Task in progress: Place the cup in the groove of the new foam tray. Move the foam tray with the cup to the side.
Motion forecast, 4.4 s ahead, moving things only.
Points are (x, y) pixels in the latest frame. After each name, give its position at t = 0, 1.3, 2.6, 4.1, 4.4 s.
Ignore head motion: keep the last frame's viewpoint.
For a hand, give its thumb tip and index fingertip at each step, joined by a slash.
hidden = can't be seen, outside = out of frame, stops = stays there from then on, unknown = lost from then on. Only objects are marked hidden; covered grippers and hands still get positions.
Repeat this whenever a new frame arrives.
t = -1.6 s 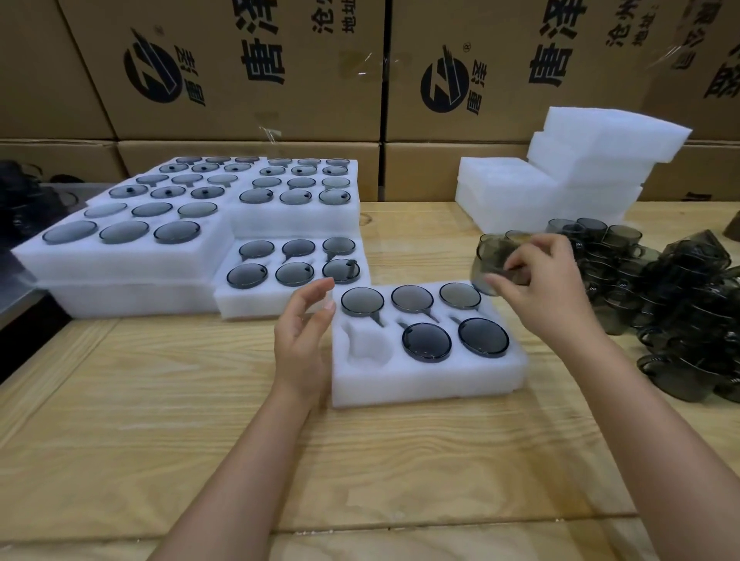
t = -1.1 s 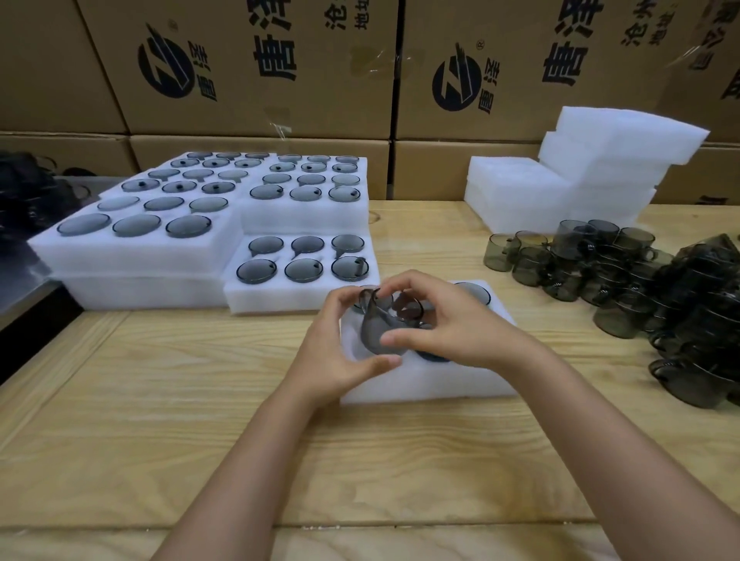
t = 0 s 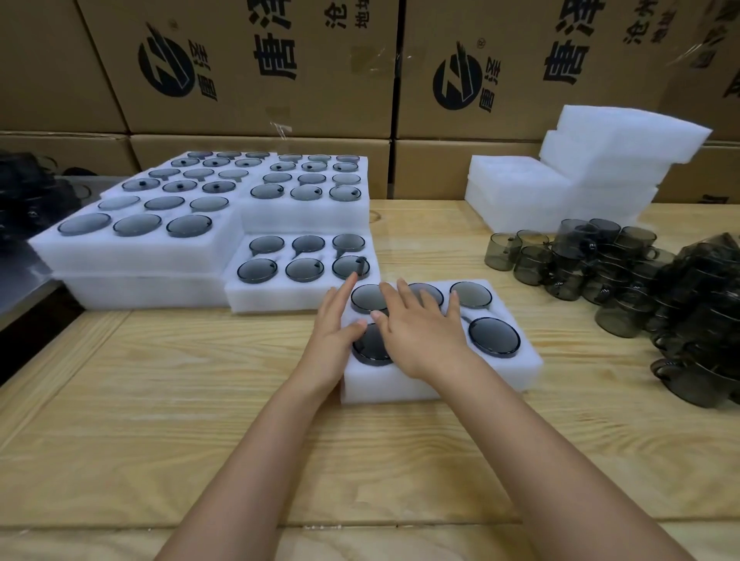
white foam tray: (439, 344) (336, 229) (297, 237) stops
white foam tray: (518, 175) (518, 175) (513, 171) (449, 337) (454, 338)
smoky glass cup: (373, 345) (283, 219) (245, 231) stops
left hand: (362, 322)/(352, 270) (277, 254)/(248, 227) (318, 300)/(318, 304) (378, 321)/(379, 293) (375, 327)/(369, 289)
right hand: (378, 309)/(384, 281) (415, 229)/(411, 233) (494, 190)/(515, 163) (524, 343)/(523, 353) (555, 310)/(551, 290)

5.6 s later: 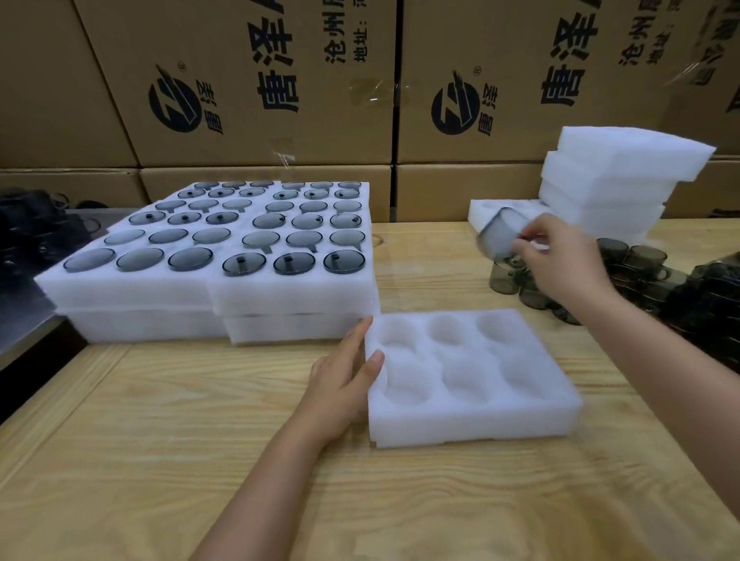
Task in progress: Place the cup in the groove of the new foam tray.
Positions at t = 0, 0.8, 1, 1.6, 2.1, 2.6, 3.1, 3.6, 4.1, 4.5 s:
smoky glass cup: (502, 234) (407, 325) (410, 326) stops
smoky glass cup: (575, 304) (575, 304) (575, 304) (575, 304) (571, 302) (574, 321) (475, 304) (470, 327) stops
left hand: (381, 352)/(373, 316) (389, 359)/(389, 316) (389, 341)/(378, 295) (419, 351)/(406, 304) (412, 370)/(390, 309) (403, 364)/(385, 311) (428, 312)/(431, 270) (455, 339)/(455, 293) (451, 350)/(453, 320) (462, 348)/(453, 307)
right hand: (515, 237)/(518, 238) (414, 328)/(418, 326) (402, 294)/(413, 286) (401, 302)/(407, 293) (566, 285)/(578, 284) (568, 308)/(581, 321) (481, 303)/(491, 305) (477, 326)/(482, 328) (445, 318)/(446, 298) (530, 288)/(538, 276)

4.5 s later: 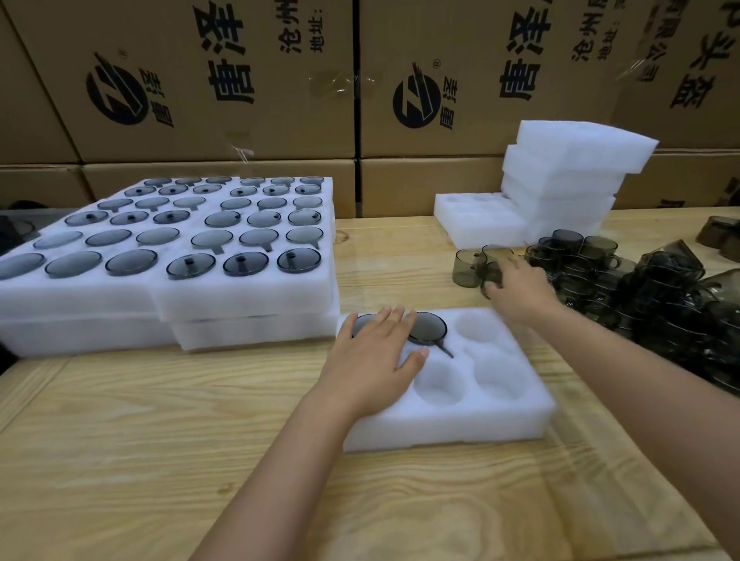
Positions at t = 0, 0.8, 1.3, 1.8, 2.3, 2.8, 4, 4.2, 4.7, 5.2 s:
smoky glass cup: (497, 279) (520, 287) (487, 320) (482, 321) stops
smoky glass cup: (587, 327) (587, 327) (587, 327) (587, 327) (572, 325) (557, 324) (369, 383) (369, 382) (376, 385) (378, 372)
left hand: (420, 344)/(412, 304) (456, 334)/(444, 287) (476, 334)/(478, 286) (470, 340)/(455, 303) (429, 337)/(419, 299) (389, 300)/(401, 286) (359, 370)/(361, 315) (364, 355)/(371, 335) (419, 383)/(376, 313) (356, 360)/(354, 316)
right hand: (489, 281)/(497, 269) (499, 285)/(523, 255) (470, 327)/(462, 288) (445, 317)/(435, 296) (537, 292)/(552, 284) (576, 330)/(571, 314) (368, 381)/(361, 340) (364, 397)/(353, 347) (369, 324)/(379, 290) (371, 321)/(383, 310)

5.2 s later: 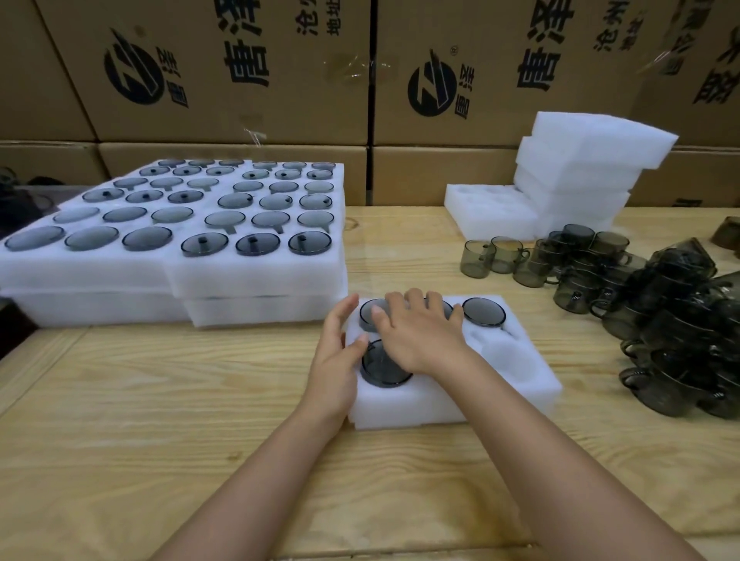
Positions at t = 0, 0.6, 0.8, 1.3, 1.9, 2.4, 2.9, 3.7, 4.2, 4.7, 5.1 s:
smoky glass cup: (476, 259) (476, 259) (476, 259) (476, 258) (462, 315) (452, 346) (453, 350) (445, 338) stops
smoky glass cup: (575, 291) (575, 291) (575, 291) (575, 291) (575, 291) (575, 291) (575, 291) (577, 281) (546, 310) (550, 303) (504, 330)
left hand: (362, 342)/(362, 299) (375, 340)/(370, 301) (380, 344)/(371, 297) (378, 330)/(394, 317) (372, 329)/(389, 314) (371, 323)/(383, 308) (489, 418)/(442, 295) (465, 390)/(440, 323) (465, 390)/(437, 329) stops
right hand: (378, 305)/(390, 296) (372, 310)/(383, 288) (399, 261)/(400, 265) (474, 264)/(481, 269) (457, 324)/(494, 324) (432, 360)/(471, 349) (445, 299)/(454, 273) (562, 295)/(566, 281) (520, 292)/(526, 288) (533, 290)/(550, 268) (481, 321)/(488, 284)

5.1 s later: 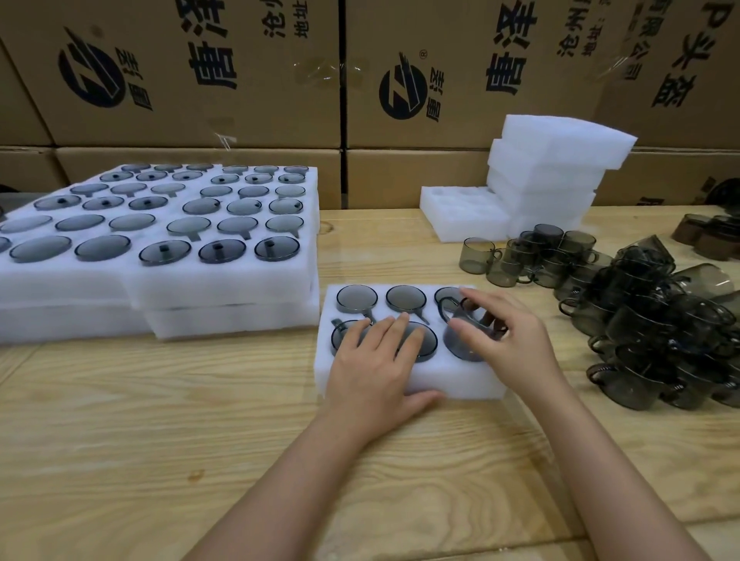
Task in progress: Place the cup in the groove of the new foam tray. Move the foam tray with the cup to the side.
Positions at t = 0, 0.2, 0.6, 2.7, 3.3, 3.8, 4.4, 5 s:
white foam tray: (412, 340) (412, 340) (412, 340) hidden (366, 208) stops
white foam tray: (465, 211) (465, 211) (465, 211) (465, 211) (465, 211) (445, 184) (427, 353) (416, 367)
smoky glass cup: (356, 298) (356, 298) (356, 298) hidden (335, 193) stops
smoky glass cup: (406, 298) (406, 298) (406, 298) hidden (361, 192) stops
smoky glass cup: (452, 298) (452, 298) (452, 298) hidden (387, 191) stops
smoky glass cup: (349, 338) (349, 338) (349, 338) hidden (337, 204) stops
smoky glass cup: (415, 341) (415, 341) hidden hidden (366, 202) stops
smoky glass cup: (471, 332) (471, 328) (477, 334) hidden (394, 201) stops
left hand: (438, 395)/(408, 335) (436, 399)/(411, 332) (488, 375)/(459, 291) unknown
right hand: (451, 324)/(457, 286) (439, 334)/(449, 295) (479, 264)/(456, 266) unknown

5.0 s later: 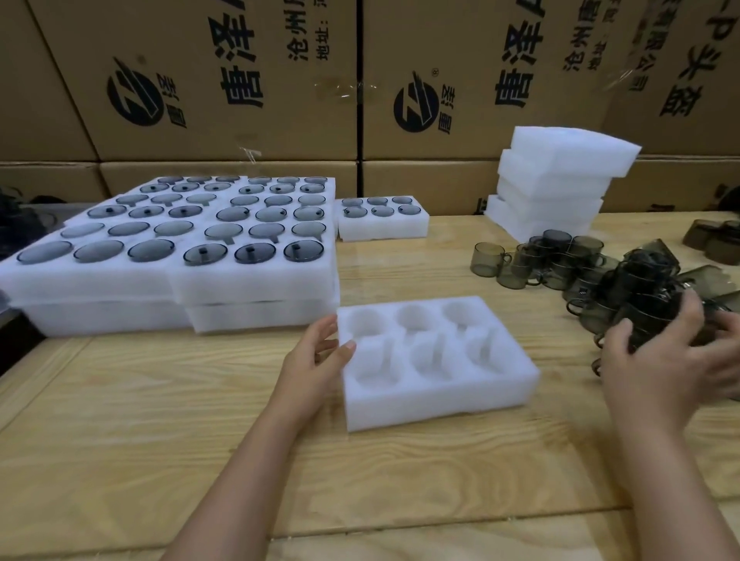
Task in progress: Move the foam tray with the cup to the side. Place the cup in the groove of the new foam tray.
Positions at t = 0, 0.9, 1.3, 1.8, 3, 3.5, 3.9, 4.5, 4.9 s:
smoky glass cup: (643, 326) (629, 327) (455, 282) (376, 306) (370, 316) stops
smoky glass cup: (515, 272) (515, 272) (515, 272) (515, 272) (515, 272) (515, 272) (515, 272) (508, 280) (509, 297)
left hand: (352, 344)/(347, 315) (354, 343)/(350, 317) (338, 333)/(337, 308) (358, 333)/(356, 303) (378, 352)/(362, 294) (369, 326)/(380, 294) (372, 346)/(352, 294) (374, 337)/(354, 296) (375, 339)/(361, 296)
right hand: (633, 323)/(693, 301) (616, 325)/(642, 314) (450, 305)/(461, 281) (375, 315)/(380, 294) (369, 321)/(372, 296) (356, 308)/(366, 288) (374, 283)/(382, 272) (503, 276)/(511, 274) (502, 292)/(511, 295)

